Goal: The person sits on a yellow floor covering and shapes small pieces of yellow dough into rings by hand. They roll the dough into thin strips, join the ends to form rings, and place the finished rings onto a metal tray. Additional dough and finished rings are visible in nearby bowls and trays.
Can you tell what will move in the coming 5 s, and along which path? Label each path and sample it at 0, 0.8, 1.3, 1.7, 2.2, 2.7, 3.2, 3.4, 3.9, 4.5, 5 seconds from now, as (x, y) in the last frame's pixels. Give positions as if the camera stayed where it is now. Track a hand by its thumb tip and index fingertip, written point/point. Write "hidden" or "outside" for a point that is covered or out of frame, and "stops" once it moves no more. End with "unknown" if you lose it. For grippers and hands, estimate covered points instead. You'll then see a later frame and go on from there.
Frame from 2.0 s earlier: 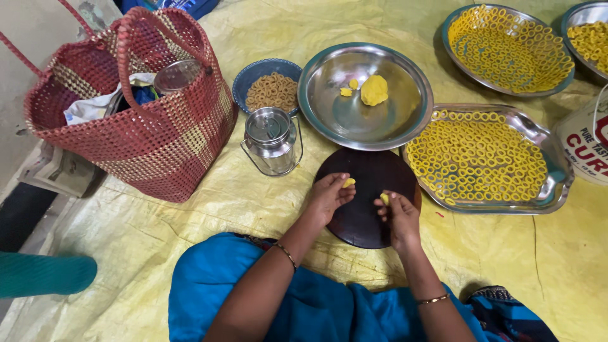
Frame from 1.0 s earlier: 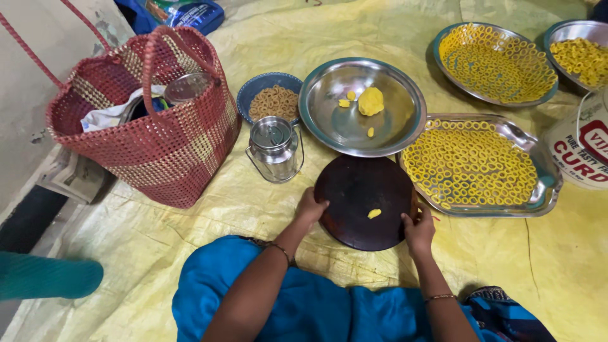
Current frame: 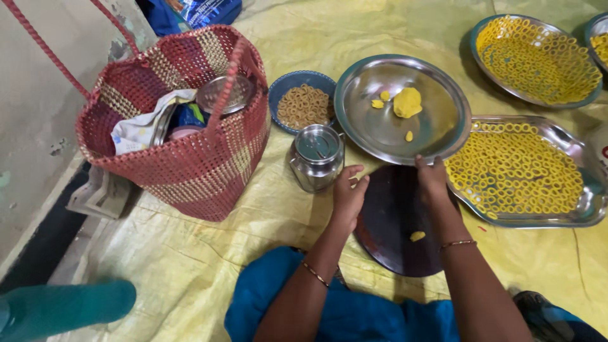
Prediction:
dark round wooden board: (404, 220) (403, 216) (403, 182) stops
wide steel dough bowl: (402, 109) (392, 76) stops
yellow dough piece: (417, 236) (417, 236) (417, 236) hidden hidden hidden hidden hidden hidden (396, 183) (403, 226)
left hand: (369, 179)/(363, 168) (370, 190)/(361, 181) (381, 168)/(362, 156) (381, 170)/(372, 156) (379, 170)/(374, 161) (376, 171)/(372, 163) stops
right hand: (417, 156)/(428, 153) (449, 235)/(459, 230) (439, 202)/(455, 195) (393, 187)/(416, 165) (386, 171)/(412, 154) (404, 156)/(433, 144) (373, 199)/(396, 178) (376, 192)/(399, 174) (388, 166)/(413, 148) (397, 154)/(424, 140) (359, 209)/(380, 187)

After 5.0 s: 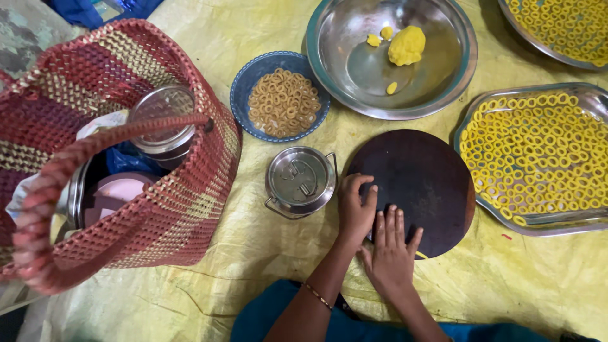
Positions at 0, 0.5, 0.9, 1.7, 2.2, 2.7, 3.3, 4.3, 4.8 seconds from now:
yellow dough piece: (418, 254) (434, 217) (416, 232) (405, 228) (411, 191) (405, 220) (412, 205) stops
right hand: (362, 239)/(386, 207) (387, 170)/(416, 145) (368, 217)/(386, 187) (375, 227)/(403, 199) (398, 165)/(423, 139) (395, 212)/(420, 184) (408, 188)/(430, 162) (400, 185)/(419, 157) (398, 180)/(417, 153)

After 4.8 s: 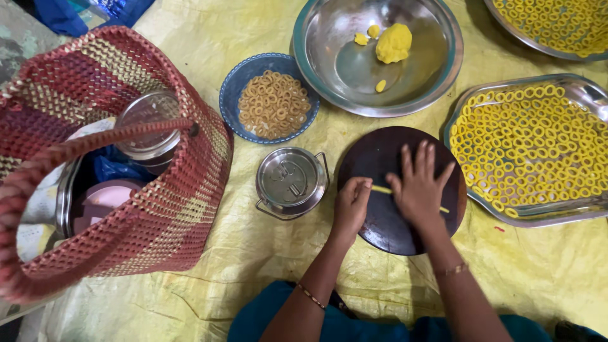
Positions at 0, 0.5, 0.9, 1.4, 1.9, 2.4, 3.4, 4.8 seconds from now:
yellow dough piece: (409, 199) (412, 198) (405, 211) (410, 203) (406, 201) (400, 214) (399, 215) (404, 190)
small lidded steel can: (291, 181) (291, 181) (291, 181) (291, 181) (288, 182) (277, 184) stops
left hand: (369, 183)/(372, 182) (362, 180)/(363, 178) (359, 178)/(361, 176) (361, 174)/(363, 171) (352, 172)/(346, 164) (346, 169)/(346, 166) (344, 169)/(345, 162) (349, 171)/(353, 167)
right hand: (389, 175)/(407, 148) (375, 178)/(395, 149) (360, 199)/(378, 168) (361, 185)/(371, 153) (358, 173)/(372, 147) (347, 209)/(359, 176) (342, 215)/(357, 181) (397, 165)/(415, 140)

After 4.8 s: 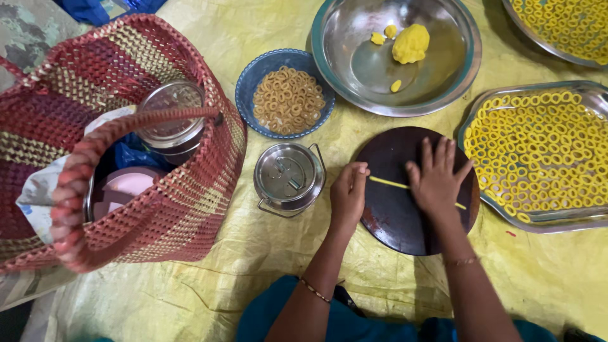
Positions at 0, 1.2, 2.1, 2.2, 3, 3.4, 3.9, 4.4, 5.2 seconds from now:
yellow dough piece: (414, 190) (422, 181) (422, 181) (421, 180) (419, 187) (417, 208) (415, 191) (411, 215) (415, 203)
right hand: (409, 165)/(428, 141) (434, 153)/(453, 129) (407, 154)/(425, 129) (405, 155)/(421, 130) (383, 156)/(401, 129) (371, 197)/(386, 165) (358, 155)/(369, 128) (344, 211)/(356, 175) (350, 187)/(357, 156)

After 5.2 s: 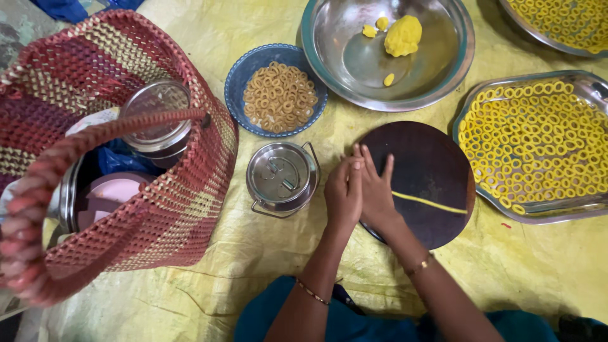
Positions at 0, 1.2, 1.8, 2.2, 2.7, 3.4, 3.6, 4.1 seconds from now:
yellow dough piece: (410, 198) (411, 205) (419, 179) (417, 210) (419, 184) (416, 203) (418, 190) (411, 207)
left hand: (357, 163)/(360, 160) (361, 166)/(364, 164) (363, 167)/(367, 166) (368, 168)/(367, 164) (366, 167)/(367, 164) (354, 166)/(362, 161) stops
right hand: (344, 183)/(350, 151) (390, 205)/(408, 175) (431, 153)/(447, 126) (418, 215)/(438, 184) (442, 155)/(461, 129) (357, 193)/(368, 160) (352, 156)/(365, 126) (347, 201)/(357, 168)

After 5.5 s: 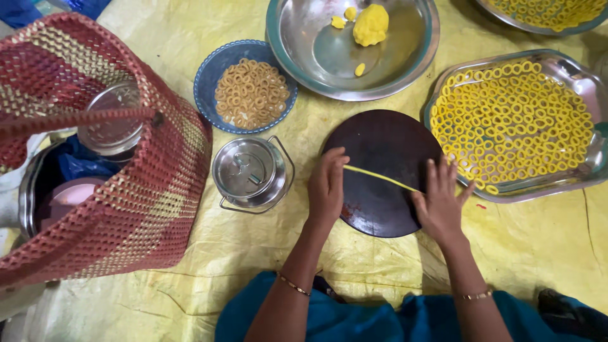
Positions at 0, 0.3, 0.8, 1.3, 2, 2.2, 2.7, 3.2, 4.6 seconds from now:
yellow dough piece: (392, 181) (390, 184) (397, 174) (393, 185) (392, 187) (391, 189) (382, 187) (380, 185) (374, 188)
left hand: (336, 160)/(342, 152) (330, 160)/(336, 148) (334, 162)/(342, 153) (338, 162)/(332, 147) (340, 164)/(335, 149) (343, 165)/(340, 152) (396, 191)/(395, 179) (414, 196)/(413, 189) (414, 189)/(417, 185)
right hand: (420, 189)/(441, 161) (425, 219)/(452, 190) (405, 198)/(427, 168) (391, 231)/(422, 202) (391, 233)/(419, 205) (388, 229)/(415, 202) (441, 207)/(448, 194) (442, 203)/(445, 197) (424, 195)/(436, 181)

